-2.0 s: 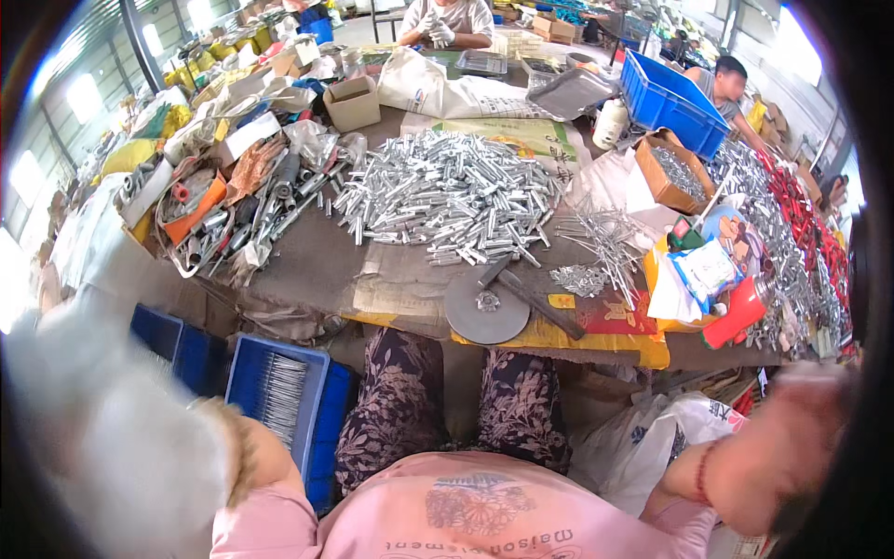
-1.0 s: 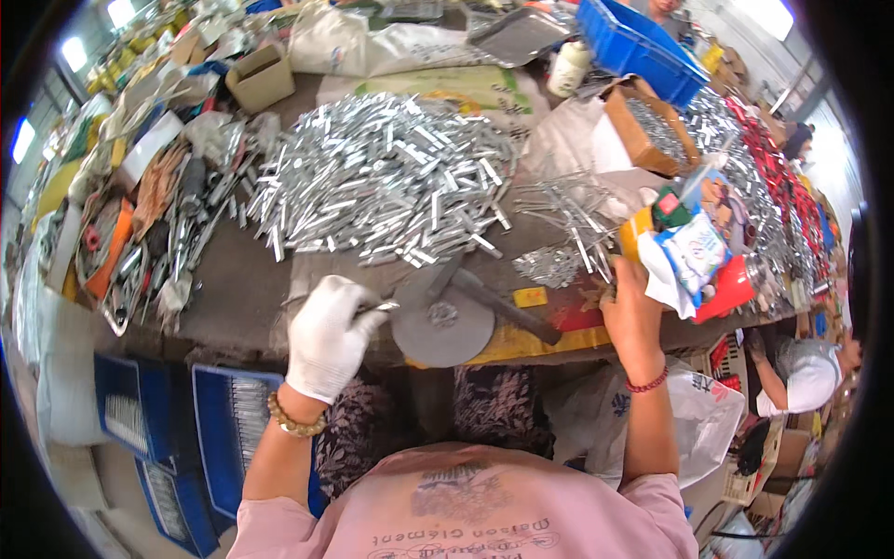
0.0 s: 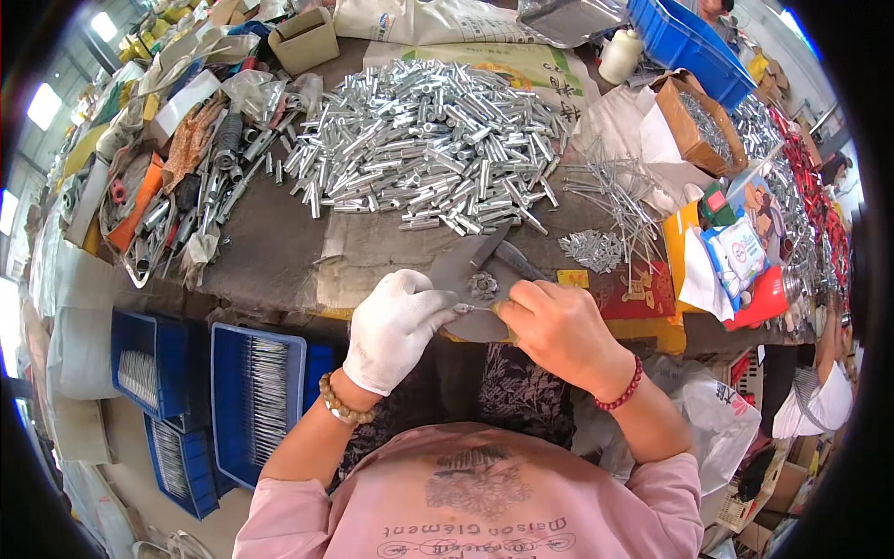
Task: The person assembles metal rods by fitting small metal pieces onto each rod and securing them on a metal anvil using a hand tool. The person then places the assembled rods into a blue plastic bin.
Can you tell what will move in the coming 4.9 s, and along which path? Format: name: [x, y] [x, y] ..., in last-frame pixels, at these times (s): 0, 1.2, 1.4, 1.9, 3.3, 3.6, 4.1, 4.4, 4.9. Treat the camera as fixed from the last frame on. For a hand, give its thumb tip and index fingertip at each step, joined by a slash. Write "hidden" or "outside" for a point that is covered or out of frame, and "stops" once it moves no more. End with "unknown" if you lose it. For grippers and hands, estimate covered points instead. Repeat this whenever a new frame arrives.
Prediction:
small dark hammer: [517, 261] [517, 261] [517, 261] [517, 261] [517, 255] [524, 293] [511, 283] [504, 309] [497, 317]
short silver metal tube: [457, 307] [455, 310] [455, 308] [438, 291] [456, 300] stops
thin metal rod: [485, 309] [499, 307] [492, 305] hidden [498, 307] [499, 317] [497, 312] [494, 312] [506, 307]
right hand: [518, 323]/[519, 323] [565, 217]/[561, 209] [564, 220]/[564, 212] [463, 305]/[440, 273] [538, 288]/[527, 253] [544, 334]/[531, 298] [537, 311]/[525, 277] [531, 343]/[504, 313] [529, 351]/[500, 327]

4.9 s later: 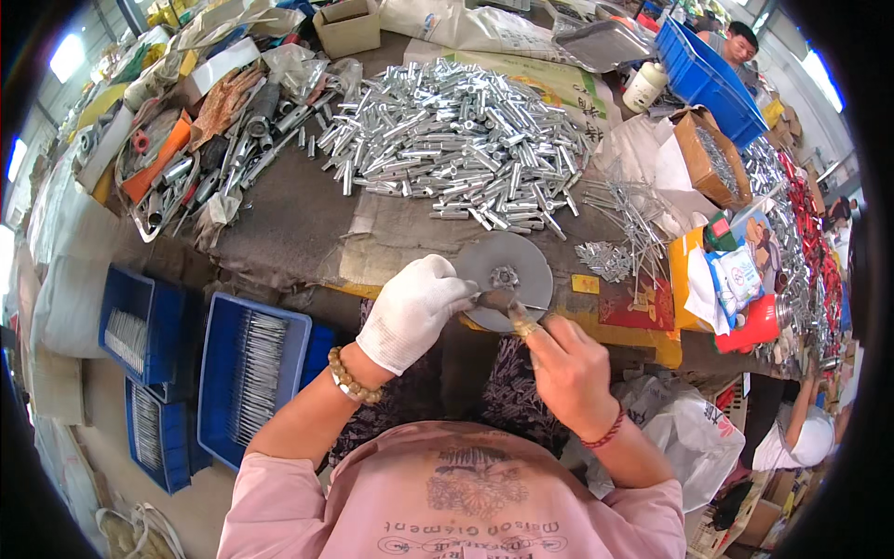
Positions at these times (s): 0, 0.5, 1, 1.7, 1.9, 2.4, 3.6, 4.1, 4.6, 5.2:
small dark hammer: [514, 310] [537, 266] stops
short silver metal tube: [471, 296] [472, 305] [475, 305] [275, 334] [259, 361] hidden hidden hidden hidden hidden
thin metal rod: [520, 305] [512, 309] [484, 348] [306, 369] [284, 370] hidden hidden hidden hidden hidden
short silver metal tube: hidden hidden hidden hidden hidden hidden [386, 226] [460, 294] [463, 294] [467, 295]
thin metal rod: hidden hidden hidden hidden hidden hidden hidden [613, 290] [499, 308] [499, 299]
left hand: [461, 308]/[471, 293] [468, 310]/[470, 293] [455, 327]/[443, 283] [285, 343]/[270, 334] [265, 360]/[255, 361] [239, 354]/[231, 361] [382, 233]/[381, 217] [454, 302]/[458, 282] [455, 307]/[460, 288] [463, 305]/[464, 286]
right hand: [539, 348]/[517, 320] [538, 320]/[535, 295] [488, 377]/[491, 362] [525, 306]/[519, 287] [531, 298]/[527, 279] [516, 316]/[505, 295] [604, 314]/[603, 298] [623, 305]/[623, 293] [524, 329]/[516, 310] [525, 320]/[521, 304]

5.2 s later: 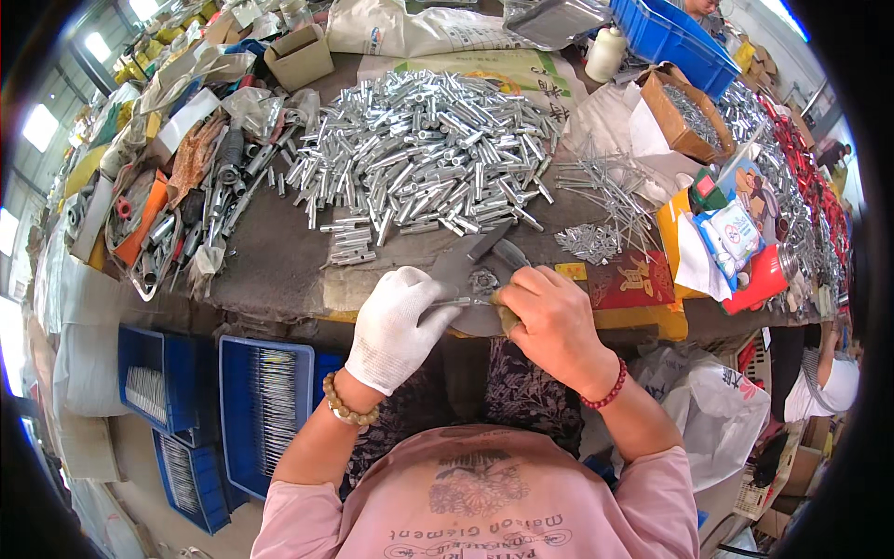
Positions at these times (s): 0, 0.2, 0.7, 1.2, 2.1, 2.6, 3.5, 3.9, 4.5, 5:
small dark hammer: [514, 257] [514, 257] [514, 257] [514, 257] [514, 257] [514, 257] [514, 257] [514, 257] [526, 264] [502, 303]
thin metal rod: [485, 300] [484, 307] [483, 308] [489, 309] [499, 308] [501, 307] [499, 308] [495, 308] [504, 304] [489, 306]
right hand: [516, 317]/[507, 303] [513, 317]/[505, 306] [510, 310]/[502, 306] [522, 298]/[521, 286] [591, 262]/[590, 248] [595, 254]/[594, 239] [491, 309]/[474, 277] [490, 310]/[474, 280] [553, 288]/[541, 254] [541, 340]/[514, 306]

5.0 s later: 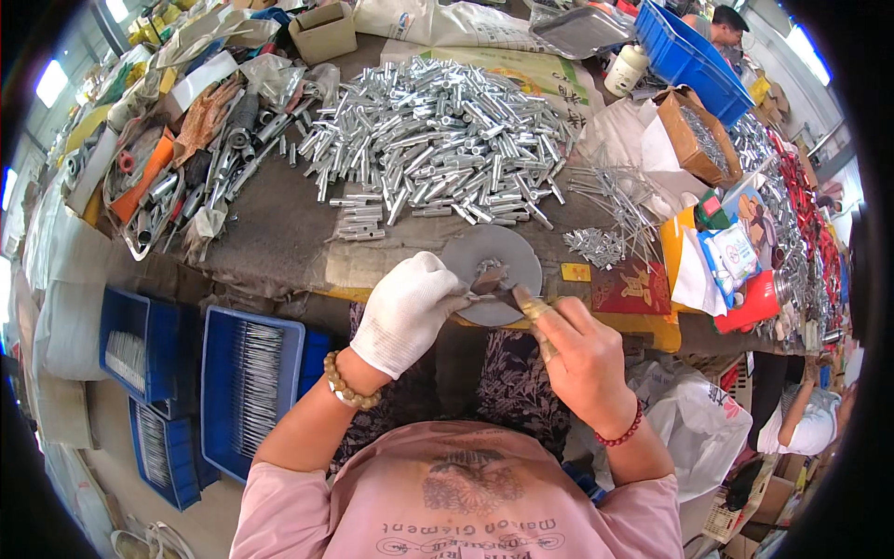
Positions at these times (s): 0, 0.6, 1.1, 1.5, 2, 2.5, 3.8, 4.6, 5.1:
small dark hammer: [511, 295] [544, 273] [538, 255] [538, 255] [538, 255] [538, 255] [542, 268] [568, 272] [568, 272]
short silver metal tube: [464, 296] [468, 292] [470, 293] [467, 294] [464, 296] [463, 295] [461, 295] [466, 291] [457, 263]
thin metal rod: [494, 298] [512, 291] [507, 293] [501, 298] [493, 299] [495, 295] [503, 308] [487, 299] [465, 321]
left hand: [460, 304]/[460, 292] [460, 301]/[471, 283] [452, 301]/[475, 284] [451, 301]/[473, 285] [448, 302]/[472, 286] [447, 303]/[468, 286] [450, 305]/[452, 289] [462, 304]/[465, 292] [449, 258]/[456, 251]
right hand: [544, 336]/[523, 298] [560, 309]/[556, 263] [538, 303]/[538, 289] [535, 307]/[531, 299] [527, 311]/[519, 304] [540, 296]/[528, 276] [551, 314]/[540, 273] [506, 310]/[507, 299] [462, 338]/[462, 331]

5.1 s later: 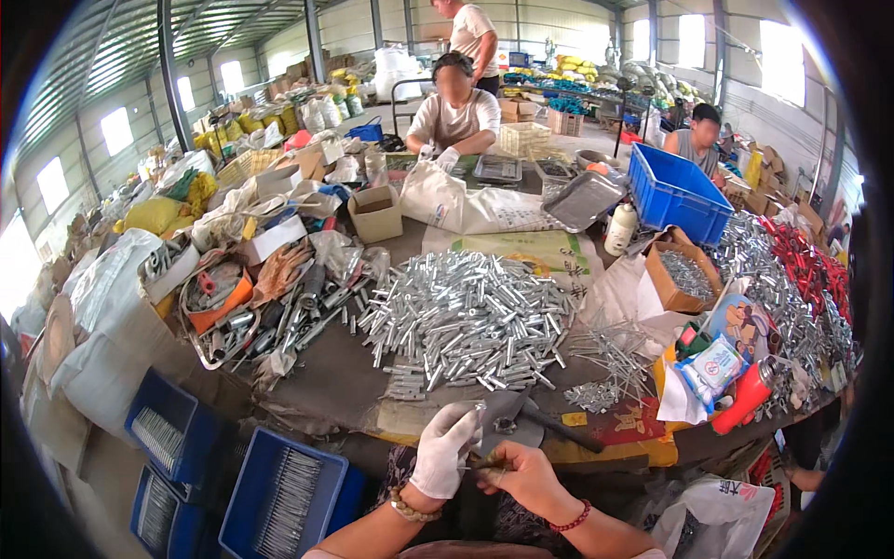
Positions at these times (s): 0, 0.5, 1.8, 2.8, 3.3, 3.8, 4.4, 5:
small dark hammer: [545, 422] [545, 422] [545, 422] [545, 422] [545, 422] [528, 411] [499, 424] [523, 422]
short silver metal tube: [476, 416] [469, 440] [466, 464] [474, 467] [472, 437] stops
thin metal rod: [482, 458] [483, 447] [522, 454] [517, 455] [505, 438] stops
left hand: [470, 413]/[475, 408] [458, 436]/[470, 432] [464, 476]/[464, 465] [470, 477]/[472, 462] [468, 445]/[474, 434] [471, 444]/[468, 434] stops
right hand: [479, 471]/[480, 466] [491, 463]/[486, 448] [522, 455]/[524, 443] [529, 456]/[530, 445] [523, 442]/[526, 435] [555, 426]/[548, 403] [539, 452]/[519, 431] [545, 456]/[529, 428]

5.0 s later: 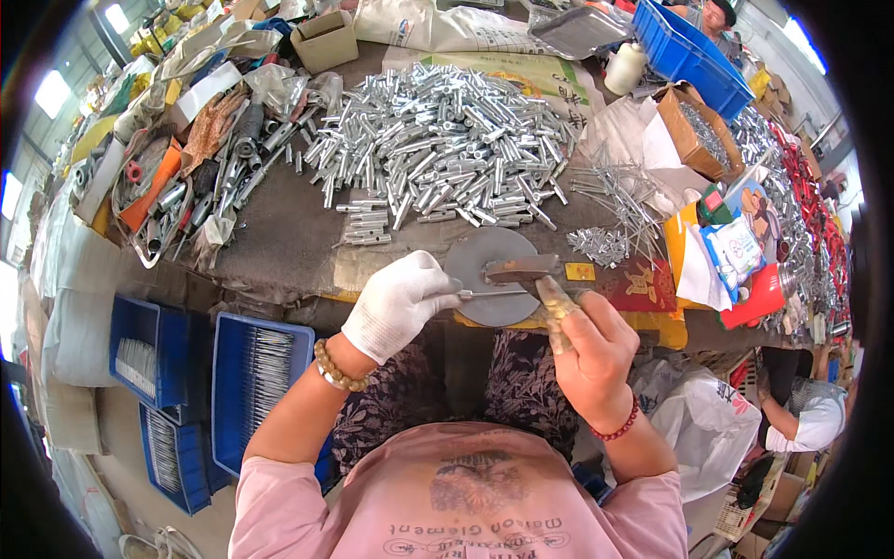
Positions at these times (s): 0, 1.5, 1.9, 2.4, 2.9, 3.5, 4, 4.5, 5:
small dark hammer: [542, 284] [513, 286] [502, 304] [527, 289] [527, 278] [514, 250] stops
left hand: [453, 308]/[449, 297] [460, 311]/[458, 297] [455, 312]/[452, 298] [453, 314]/[450, 298] [459, 313]/[457, 299] [456, 314]/[456, 301] [458, 312]/[459, 299] [459, 297]/[466, 285] [464, 302]/[463, 290]
right hand: [551, 325]/[536, 287] [542, 324]/[522, 291] [535, 337]/[511, 306] [542, 317]/[540, 288] [546, 310]/[538, 266] [494, 305]/[492, 297] [527, 290]/[535, 279] [522, 304]/[529, 293] [496, 290]/[499, 280]

